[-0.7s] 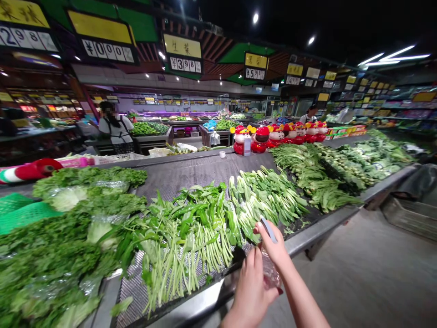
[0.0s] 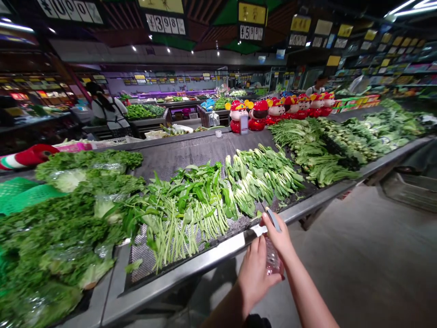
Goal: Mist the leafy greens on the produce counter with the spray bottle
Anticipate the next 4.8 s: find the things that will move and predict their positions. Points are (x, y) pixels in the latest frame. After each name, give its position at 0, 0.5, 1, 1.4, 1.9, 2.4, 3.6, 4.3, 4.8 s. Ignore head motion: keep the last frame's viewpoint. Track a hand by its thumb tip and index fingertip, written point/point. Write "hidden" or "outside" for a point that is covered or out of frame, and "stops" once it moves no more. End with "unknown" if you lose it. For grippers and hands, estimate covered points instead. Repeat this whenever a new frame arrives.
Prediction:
clear pink spray bottle with gray trigger: (272, 247) (268, 258) (245, 251) (228, 235) (214, 241) (208, 261) (228, 272) (199, 257) (193, 257)
left hand: (282, 280)/(268, 236) (278, 290)/(261, 244) (253, 283)/(244, 239) (236, 265)/(226, 225) (221, 267)/(212, 227) (214, 292)/(207, 245) (225, 308)/(227, 253) (202, 282)/(201, 240) (199, 282)/(197, 240)
right hand: (265, 215)/(263, 224) (257, 224)/(256, 229) (239, 217)/(238, 225) (220, 202)/(221, 211) (202, 205)/(204, 209) (198, 223)/(200, 225) (221, 230)/(224, 225) (186, 221)/(187, 225) (181, 220)/(183, 225)

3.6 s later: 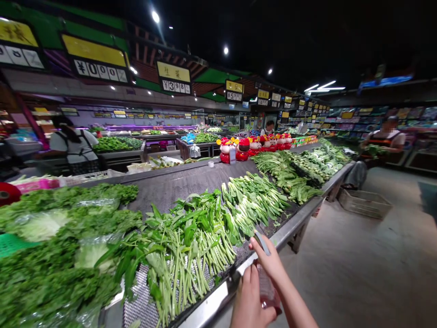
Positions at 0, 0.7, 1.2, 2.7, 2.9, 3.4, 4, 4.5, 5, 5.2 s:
clear pink spray bottle with gray trigger: (265, 278) (238, 268) (234, 269) (223, 306) (228, 303) (254, 313) (254, 287) (229, 285) (201, 295) (184, 302)
left hand: (271, 315)/(257, 264) (243, 297)/(231, 258) (241, 297)/(228, 258) outside/(219, 282) outside/(223, 283) outside/(249, 290) (260, 316)/(244, 268) (233, 306)/(221, 262) (203, 320)/(197, 273) outside/(185, 280)
right hand: (252, 239)/(250, 238) (226, 233)/(223, 239) (222, 233)/(220, 240) (210, 264)/(214, 257) (215, 263)/(217, 259) (241, 260)/(238, 265) (241, 245)/(237, 244) (216, 239)/(214, 247) (189, 247)/(191, 252) (172, 254)/(176, 254)

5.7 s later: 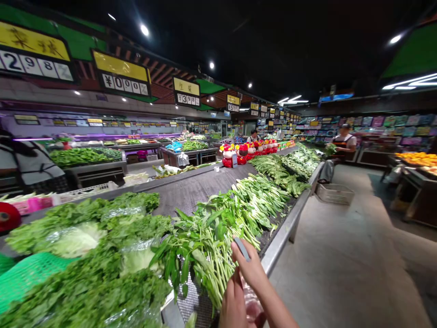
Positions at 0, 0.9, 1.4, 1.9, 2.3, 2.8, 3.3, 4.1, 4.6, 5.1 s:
clear pink spray bottle with gray trigger: (249, 289) (241, 301) outside outside outside outside outside outside (258, 327) (260, 280)
left hand: (254, 314)/(237, 271) (245, 318)/(230, 279) outside/(231, 304) outside outside outside outside outside/(264, 320) outside/(252, 304) (274, 307)/(253, 258)
right hand: (234, 244)/(231, 245) (223, 252)/(221, 259) (220, 278)/(217, 274) unknown

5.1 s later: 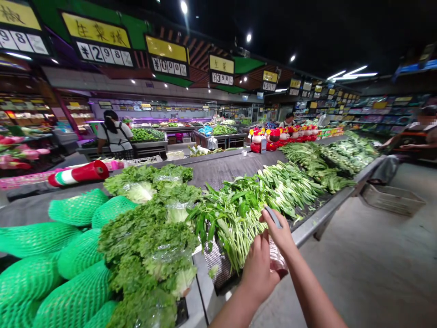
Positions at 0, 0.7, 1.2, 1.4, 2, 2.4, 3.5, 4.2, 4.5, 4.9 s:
clear pink spray bottle with gray trigger: (275, 250) (285, 271) (284, 300) (285, 310) (300, 303) (315, 287) (329, 241) (334, 230) (325, 219) (324, 211)
left hand: (286, 274)/(271, 231) (295, 301)/(278, 252) outside/(279, 279) outside/(279, 286) outside/(293, 279) (330, 320)/(310, 275) (340, 262)/(319, 230) (342, 247)/(323, 220) (330, 236)/(315, 212) (333, 229)/(317, 205)
right hand: (264, 212)/(261, 214) (273, 229)/(269, 234) (273, 251)/(269, 250) (272, 257)/(269, 265) (286, 252)/(283, 248) (299, 241)/(298, 254) (313, 211)/(308, 213) (319, 202)/(311, 203) (313, 192)/(307, 196) (313, 185)/(308, 190)

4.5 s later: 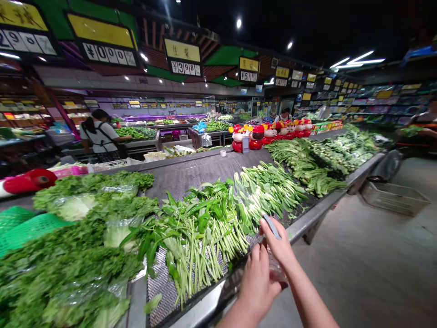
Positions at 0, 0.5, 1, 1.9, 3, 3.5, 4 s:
clear pink spray bottle with gray trigger: (274, 261) (276, 249) (273, 249) (275, 266) (294, 259) (301, 244) (302, 221)
left hand: (280, 285)/(269, 246) (284, 275)/(272, 236) (279, 275)/(269, 236) (282, 293)/(272, 255) (300, 283)/(291, 249) (306, 266)/(297, 235) (308, 237)/(296, 212)
right hand: (264, 222)/(260, 225) (264, 212)/(262, 215) unknown

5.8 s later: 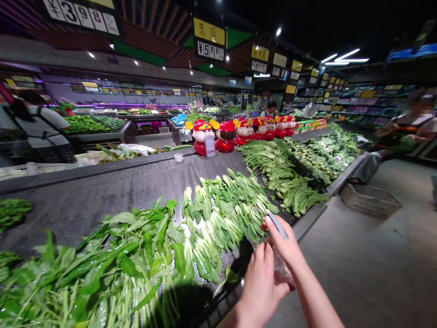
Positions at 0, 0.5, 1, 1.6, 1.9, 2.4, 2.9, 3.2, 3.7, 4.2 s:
clear pink spray bottle with gray trigger: (280, 261) (288, 245) (301, 234) (314, 239) (316, 244) (319, 254) (325, 267) (322, 269) (310, 262) (300, 251)
left hand: (288, 288)/(275, 246) (296, 266)/(281, 230) (312, 256)/(289, 220) (325, 263)/(303, 226) (330, 268)/(307, 230) (333, 279)/(308, 239) (341, 298)/(316, 254) (334, 297)/(312, 256) (318, 284)/(301, 247) (306, 270)/(289, 236)
right hand: (267, 220)/(263, 224) (274, 209)/(272, 218) (286, 202)/(284, 210) (300, 206)/(295, 213) (302, 211)/(296, 217) (301, 219)/(295, 223) (306, 230)/(305, 242) (301, 231)/(299, 242) (292, 224)/(285, 222) (285, 215)/(282, 224)

